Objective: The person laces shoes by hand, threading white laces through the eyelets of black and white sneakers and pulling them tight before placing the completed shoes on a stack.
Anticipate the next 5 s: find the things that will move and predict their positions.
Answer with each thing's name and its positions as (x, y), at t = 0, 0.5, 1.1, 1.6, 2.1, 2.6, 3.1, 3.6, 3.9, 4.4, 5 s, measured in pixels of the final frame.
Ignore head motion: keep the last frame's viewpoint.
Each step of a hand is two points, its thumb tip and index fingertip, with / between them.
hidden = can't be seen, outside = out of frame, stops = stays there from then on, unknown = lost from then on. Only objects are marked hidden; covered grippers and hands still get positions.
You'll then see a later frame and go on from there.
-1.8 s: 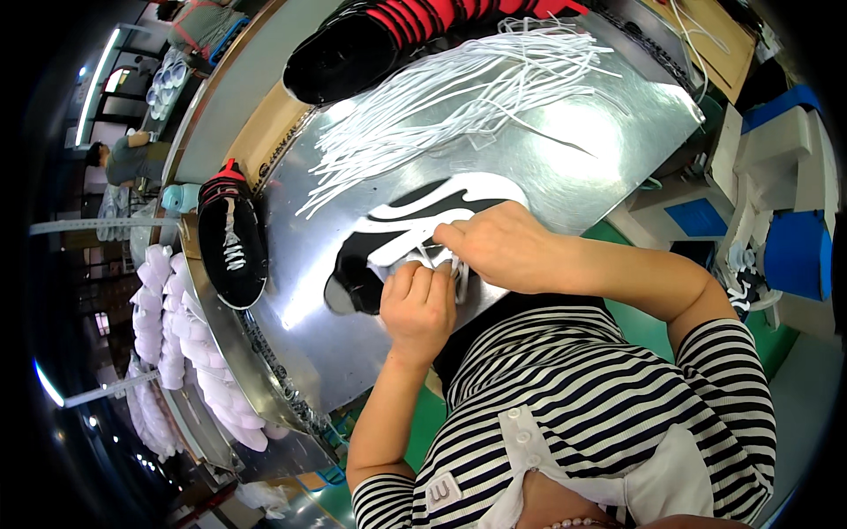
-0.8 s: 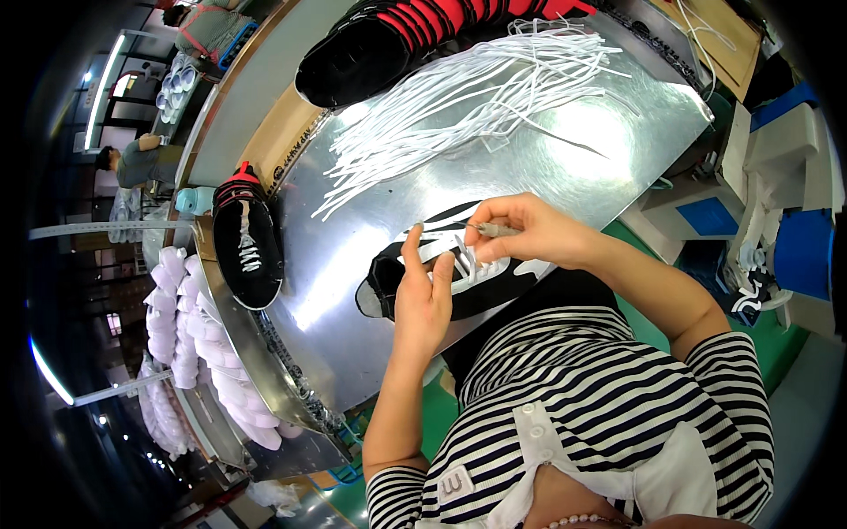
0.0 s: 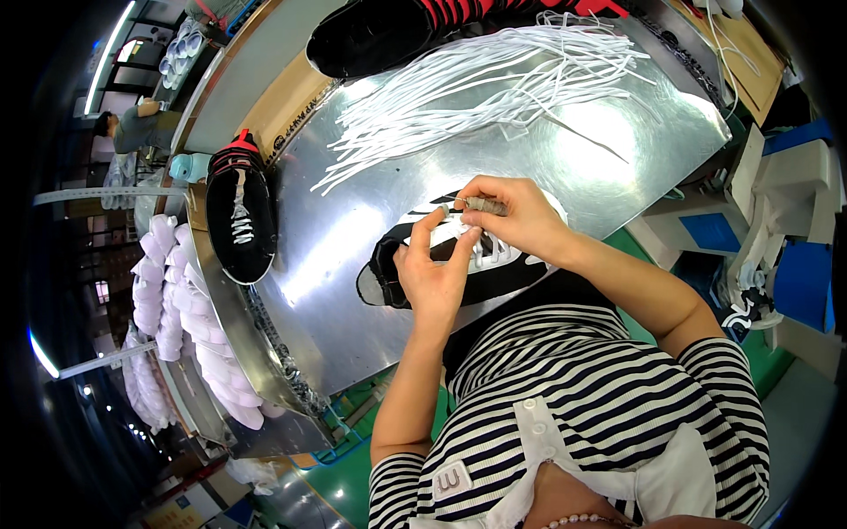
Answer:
black and white sneaker upper: (457, 254) (464, 249) (466, 248) (470, 248) (476, 228) (471, 229) (468, 223) (470, 224) (475, 235) (471, 253) (468, 261)
white shoelace: (487, 241) (492, 245) (487, 243) (485, 245) (471, 247) (482, 230) (481, 220) (483, 222) (495, 228) (494, 237) (492, 238)
left hand: (469, 233)/(443, 213) (470, 238)/(443, 216) (455, 241)/(438, 212) (467, 251)/(444, 216) (444, 219)/(439, 200) (465, 280)/(451, 266) (473, 260)/(458, 252) (481, 266)/(469, 253) (482, 272)/(474, 254) (477, 286)/(469, 265) (440, 330)/(414, 316)
right hand: (466, 220)/(463, 209) (492, 226)/(495, 209) (494, 227)/(493, 206) (495, 232)/(486, 218) (485, 313)/(481, 306) (491, 269)/(495, 262) (484, 244)/(486, 231) (492, 257)/(501, 251) (520, 235)/(521, 228) (494, 200)/(494, 190) (499, 195)/(496, 187)

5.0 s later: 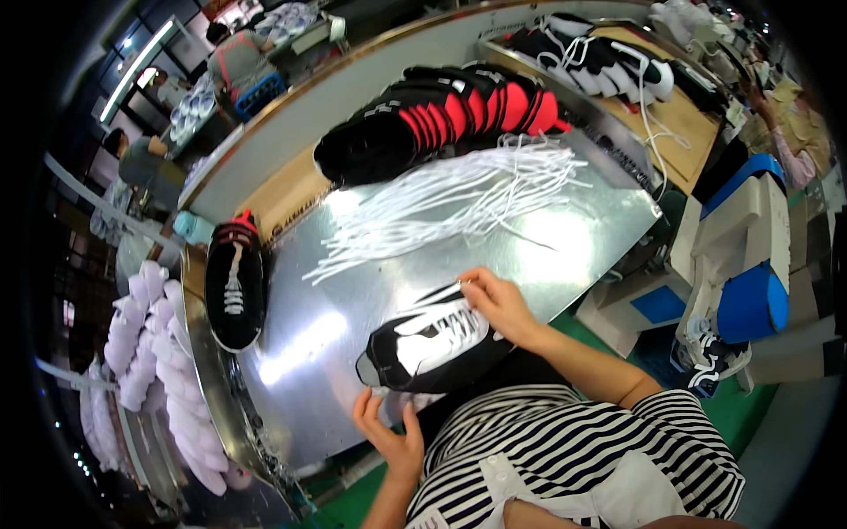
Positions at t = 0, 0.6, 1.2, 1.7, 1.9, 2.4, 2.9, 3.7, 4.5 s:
black and white sneaker upper: (437, 344) (240, 356) (233, 301) stops
white shoelace: (457, 325) (244, 365) (235, 312) stops
stack of black and red shoe uppers: (437, 122) (437, 122) (437, 122) (444, 123) (445, 121) (315, 187) (328, 203) stops
black and white sneaker upper: hidden hidden hidden hidden hidden hidden (257, 291) (385, 343) (370, 346)
white shoelace: hidden hidden hidden hidden hidden hidden hidden (391, 238) (493, 279)
left hand: (411, 403)/(390, 389) (264, 311)/(251, 307) (298, 268)/(272, 261) (427, 115)/(431, 120) (443, 100)/(444, 105) (313, 189)/(313, 177) (281, 249)/(292, 247) (325, 354)/(328, 338) (513, 337)/(519, 320)
right hand: (463, 290)/(461, 285) (463, 272)/(460, 272) (531, 138)/(534, 135) (525, 94)/(540, 93) (528, 90)/(530, 85) (390, 107)/(384, 96) (410, 212)/(401, 204) (383, 243)/(391, 233) (480, 244)/(463, 242)

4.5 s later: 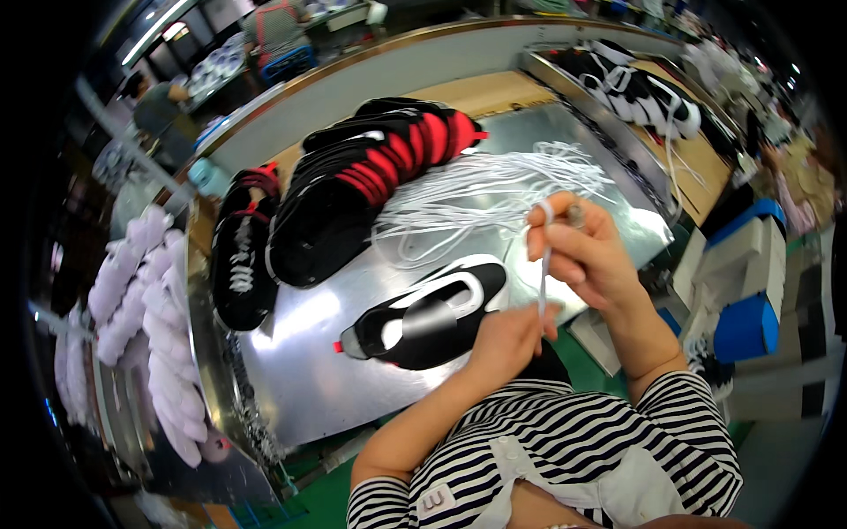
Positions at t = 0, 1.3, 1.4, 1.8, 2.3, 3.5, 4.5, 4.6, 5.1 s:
black and white sneaker upper: (426, 315) (467, 275) (466, 279) (471, 286) (464, 286) (437, 302) (420, 251) (436, 261) (474, 294)
white shoelace: (544, 264) (464, 314) (466, 315) (473, 314) (479, 315) hidden (467, 305) (476, 308) (476, 292)
left hand: (547, 325)/(551, 310) (449, 281)/(469, 283) (450, 284)/(464, 286) (457, 296)/(460, 290) (459, 300)/(464, 295) (386, 296)/(397, 305) (398, 303)/(390, 291) (410, 309)/(403, 298) (449, 320)/(445, 305)
right hand: (552, 225)/(536, 221) (474, 298)/(484, 279) (474, 300)/(484, 281) (487, 299)/(487, 291) (486, 299)/(485, 283) (448, 281)/(459, 249) (567, 382)/(567, 376) (578, 383)/(577, 378) (477, 264)/(473, 262)

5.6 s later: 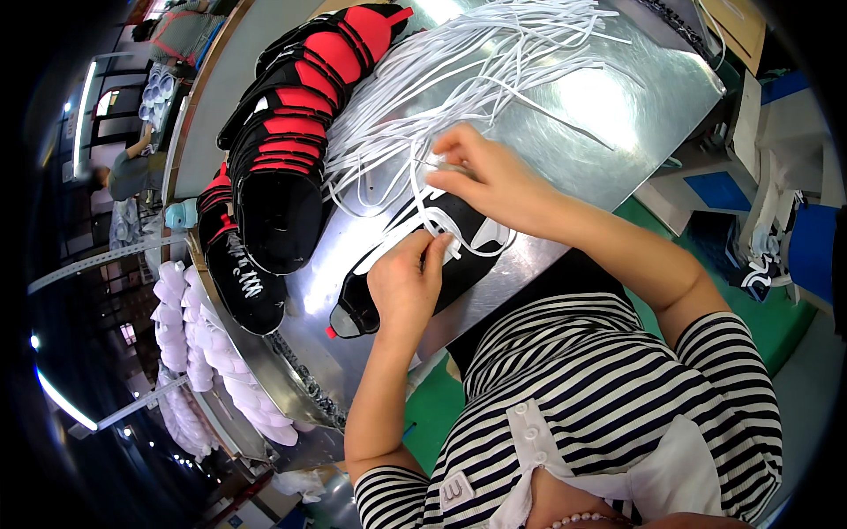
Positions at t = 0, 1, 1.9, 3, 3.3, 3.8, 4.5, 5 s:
black and white sneaker upper: (426, 251) (419, 259) (397, 255) (391, 278) (405, 268) (406, 262) (407, 267) (437, 285)
white shoelace: (437, 218) (428, 225) (456, 247) (470, 284) (468, 271) (399, 245) (461, 269) (478, 271)
left hand: (447, 238)/(433, 252) (452, 261)/(446, 249) (433, 292)/(439, 273) (441, 275)/(448, 276) (428, 261)/(432, 258) (320, 297)/(315, 295) (391, 263)/(383, 260) (403, 256)/(427, 270)
right hand: (436, 182)/(442, 162) (459, 246)/(465, 225) (483, 153)/(485, 149) (463, 235)/(493, 201) (475, 214)/(502, 197) (479, 203)/(500, 195) (494, 192)/(482, 176) (443, 237)/(441, 211)

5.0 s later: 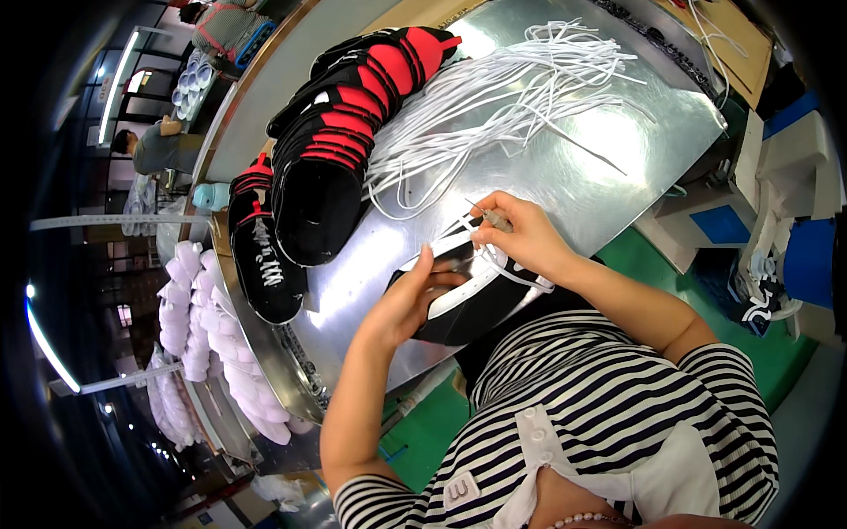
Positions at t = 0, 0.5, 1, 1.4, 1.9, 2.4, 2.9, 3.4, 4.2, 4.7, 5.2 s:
black and white sneaker upper: (463, 284) (465, 271) (469, 268) (471, 262) (467, 265) (469, 270) (465, 277) (458, 271) (460, 259) (468, 267) (461, 271)
white shoelace: (506, 268) (494, 264) (507, 268) (503, 266) (496, 267) (510, 283) (494, 263) (377, 310) (479, 261) (484, 264) (478, 288)
left hand: (436, 254)/(454, 272) (469, 246)/(469, 249) (470, 248)/(470, 255) (467, 253)/(471, 258) (451, 254)/(475, 270) (471, 265)/(484, 280) (467, 264)/(458, 247) (259, 409)/(242, 408) (468, 282)/(449, 278) (479, 292)/(467, 290) (486, 306)/(478, 306)
right hand: (474, 240)/(474, 217) (483, 251)/(482, 216) (492, 241)/(490, 230) (487, 246)/(488, 227) (492, 240)/(491, 228) (484, 253)/(482, 229) (477, 224)/(472, 209) (475, 217)/(475, 196) (497, 283)/(496, 262) (505, 280)/(504, 261) (483, 290)/(468, 276)

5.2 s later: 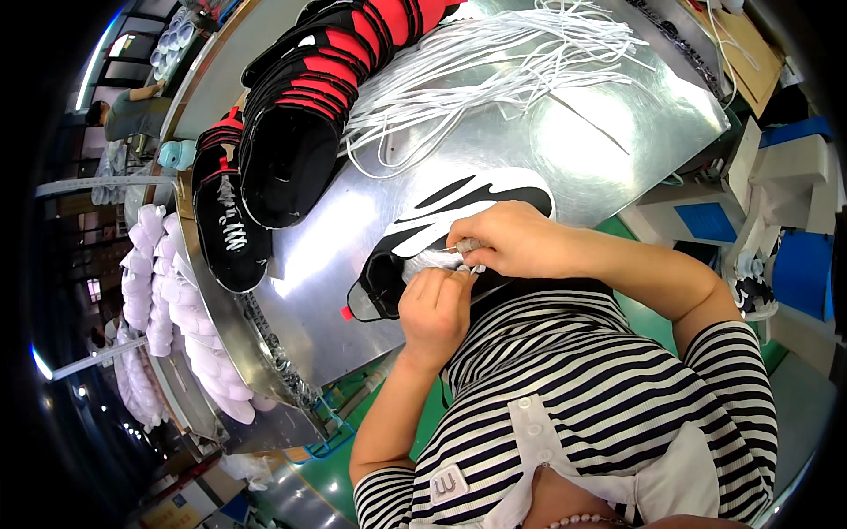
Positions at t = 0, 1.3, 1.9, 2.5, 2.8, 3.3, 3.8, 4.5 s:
black and white sneaker upper: (447, 238) (443, 256) (449, 239) (452, 221) (455, 211) (446, 212) (452, 210) (461, 211)
white shoelace: (466, 258) (476, 257) (486, 234) (487, 240) (491, 227) (479, 210) (480, 190) (478, 203)
left hand: (472, 278)/(464, 278) (450, 252)/(428, 237) (435, 249)/(421, 224) (465, 248)/(453, 224) (473, 239)/(459, 224) (464, 232)/(456, 217) (485, 226)/(465, 220) (491, 234)/(479, 232)
right hand: (471, 261)/(454, 244) (474, 244)/(471, 220) (493, 210)/(494, 195) (524, 314)/(519, 307) (528, 246)/(531, 239) (498, 225)/(495, 217) (491, 183)/(494, 161) (496, 223)/(506, 207)

